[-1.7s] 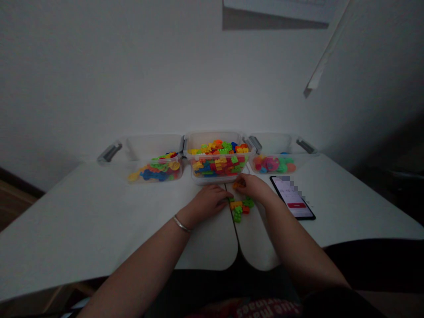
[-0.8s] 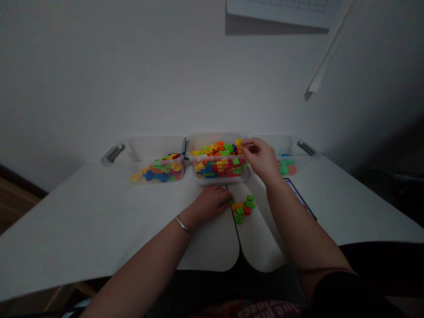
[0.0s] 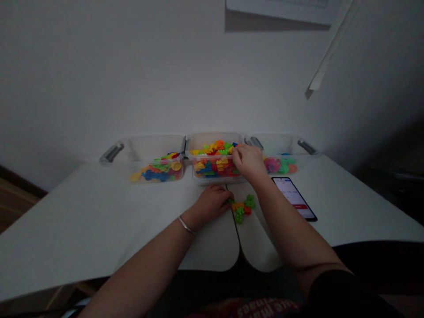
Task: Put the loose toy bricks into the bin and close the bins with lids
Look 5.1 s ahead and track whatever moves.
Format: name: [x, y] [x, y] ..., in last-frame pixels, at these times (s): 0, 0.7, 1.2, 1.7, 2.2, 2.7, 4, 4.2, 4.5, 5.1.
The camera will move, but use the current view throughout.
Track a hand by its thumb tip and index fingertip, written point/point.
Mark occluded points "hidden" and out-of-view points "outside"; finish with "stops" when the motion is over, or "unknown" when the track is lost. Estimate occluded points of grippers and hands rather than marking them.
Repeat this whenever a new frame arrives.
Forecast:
small green toy brick: [231, 201] [220, 186] [221, 185] [224, 179] [238, 146] hidden hidden hidden hidden hidden
small green toy brick: [239, 212] [239, 212] [239, 212] [239, 212] [239, 212] [239, 212] [235, 196] [233, 194] [232, 190] [224, 186]
yellow toy brick: [237, 206] [237, 206] [237, 206] [237, 206] [237, 206] [237, 206] [235, 190] [233, 189] [229, 186] [221, 180]
left hand: [229, 205]/[232, 200] [221, 185]/[217, 176] [220, 184]/[217, 175] [220, 180]/[219, 176] [218, 184]/[217, 182] [217, 186]/[219, 185] [216, 186]/[220, 185] [216, 186]/[220, 185] [219, 187]/[220, 185] [222, 186]/[222, 178]
right hand: [233, 150]/[231, 153] [228, 173]/[222, 170] [219, 190]/[216, 182] [222, 183]/[223, 177] [240, 149]/[233, 146] [233, 153]/[231, 155] [235, 190]/[229, 185] [240, 197]/[227, 189] [235, 194]/[227, 186] [223, 190]/[222, 181]

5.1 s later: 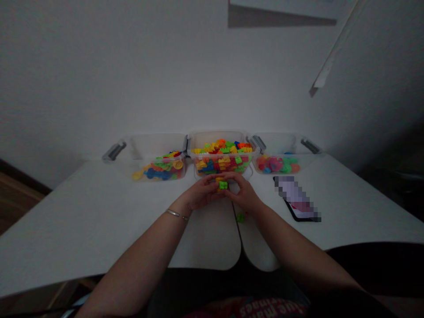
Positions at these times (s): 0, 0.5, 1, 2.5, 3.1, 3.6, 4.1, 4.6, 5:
small green toy brick: [223, 185] [223, 184] [236, 161] hidden hidden hidden hidden hidden hidden
yellow toy brick: [220, 179] [216, 180] [214, 179] [216, 178] [218, 179] [235, 147] [229, 150] stops
left hand: [221, 185]/[222, 177] [222, 183]/[217, 181] [216, 179]/[214, 170] [218, 180]/[212, 175] [218, 180]/[212, 176] [214, 179]/[210, 176] stops
right hand: [222, 190]/[221, 181] [222, 187]/[219, 182] [236, 165]/[235, 165] [219, 183]/[220, 178] [222, 183]/[221, 179] [241, 149]/[239, 145] [234, 146]/[233, 147] [237, 155]/[235, 144] [249, 186]/[239, 187]

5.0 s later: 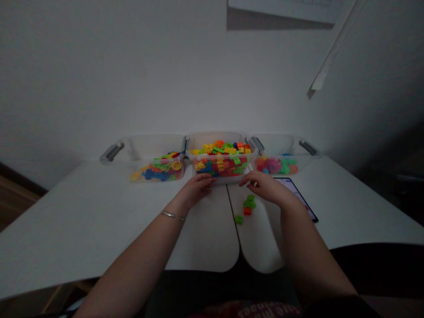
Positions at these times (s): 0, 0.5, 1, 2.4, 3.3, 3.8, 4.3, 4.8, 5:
green toy brick: [251, 201] [251, 201] [242, 198] [236, 149] hidden hidden hidden hidden hidden
green toy brick: [246, 205] [246, 205] [246, 205] [246, 205] [246, 205] [241, 202] [236, 191] [242, 153] [242, 146]
square green toy brick: [238, 219] [238, 219] [238, 219] [238, 219] [238, 219] [236, 206] [241, 192] stops
right hand: [250, 185]/[239, 187] [259, 195]/[243, 197] [250, 196]/[234, 198] [238, 149]/[235, 150] [241, 208]/[233, 195] [239, 211]/[231, 203] [235, 196]/[231, 190] [243, 158]/[242, 150] [244, 149]/[239, 143]

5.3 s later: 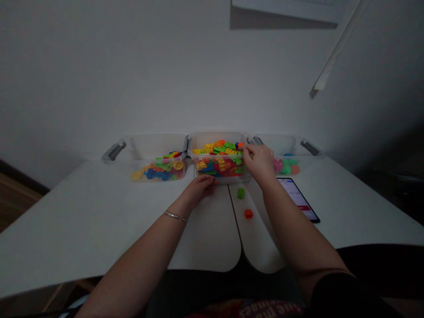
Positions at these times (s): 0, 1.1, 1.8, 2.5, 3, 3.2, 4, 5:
square green toy brick: [241, 193] [241, 193] [240, 191] [219, 193] [218, 192] [216, 193] [218, 188] [216, 185]
red-orange toy brick: [248, 214] [248, 214] [238, 206] [228, 198] [239, 174] [245, 148] [241, 149] hidden
left hand: [217, 179]/[213, 180] [216, 179]/[212, 180] [218, 179]/[213, 181] [216, 186]/[218, 184] [223, 199]/[225, 192] [219, 199]/[223, 191] [221, 192]/[221, 187] [221, 179]/[217, 180]
right hand: [244, 149]/[239, 150] [248, 219]/[233, 193] [240, 195]/[234, 192] [226, 201]/[219, 190] [238, 173]/[242, 173] [245, 151]/[247, 152] [242, 151]/[241, 146] [221, 183]/[216, 178]

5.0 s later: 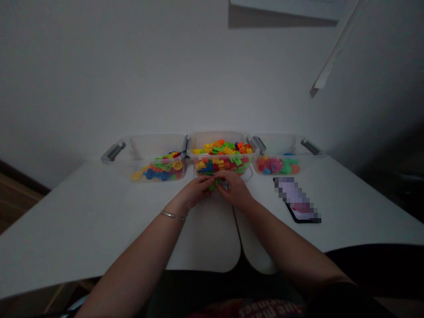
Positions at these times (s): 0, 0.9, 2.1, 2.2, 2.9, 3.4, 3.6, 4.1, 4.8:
square green toy brick: [213, 185] [212, 183] [215, 183] [216, 184] [230, 158] hidden hidden hidden hidden
left hand: [218, 180]/[215, 180] [214, 179]/[211, 177] [216, 180]/[214, 176] [216, 182]/[214, 177] [214, 179]/[213, 177] [208, 176]/[211, 177] [208, 176]/[211, 177] [219, 191]/[224, 188] [204, 176]/[202, 155]
right hand: [219, 184]/[213, 179] [234, 153]/[229, 148] [216, 187]/[214, 180] [217, 187]/[215, 182] [234, 163]/[229, 162] [227, 153]/[225, 154] [223, 156]/[225, 153] [235, 162]/[232, 154] [239, 160]/[235, 157]

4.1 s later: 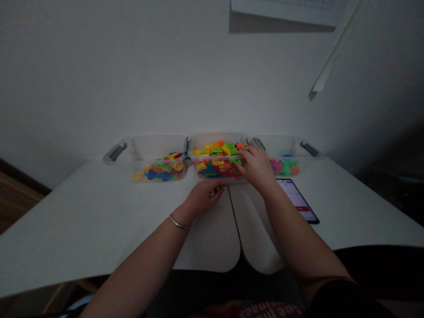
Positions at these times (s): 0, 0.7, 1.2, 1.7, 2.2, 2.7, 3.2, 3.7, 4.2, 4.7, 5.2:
clear bin of toy bricks: [222, 158] [223, 158] [227, 163] [228, 207] [227, 216] [225, 216] [226, 214] [222, 210] [178, 214] [163, 213] [163, 212]
left hand: [222, 192]/[228, 189] [208, 176]/[206, 156] [203, 174]/[195, 151] [189, 218]/[185, 190] [181, 230]/[190, 205] [182, 231]/[186, 206] [182, 231]/[190, 207] [186, 230]/[193, 209] [214, 226]/[217, 205] [195, 221]/[198, 198] [194, 221]/[199, 197]
right hand: [238, 162]/[235, 155] [242, 161]/[238, 158] [253, 170]/[249, 170] [260, 223]/[258, 226] [231, 255]/[232, 230] [254, 215]/[252, 201] [256, 217]/[251, 206] [267, 207]/[273, 183] [232, 210]/[238, 184] [239, 188]/[230, 180] [251, 185]/[247, 184]

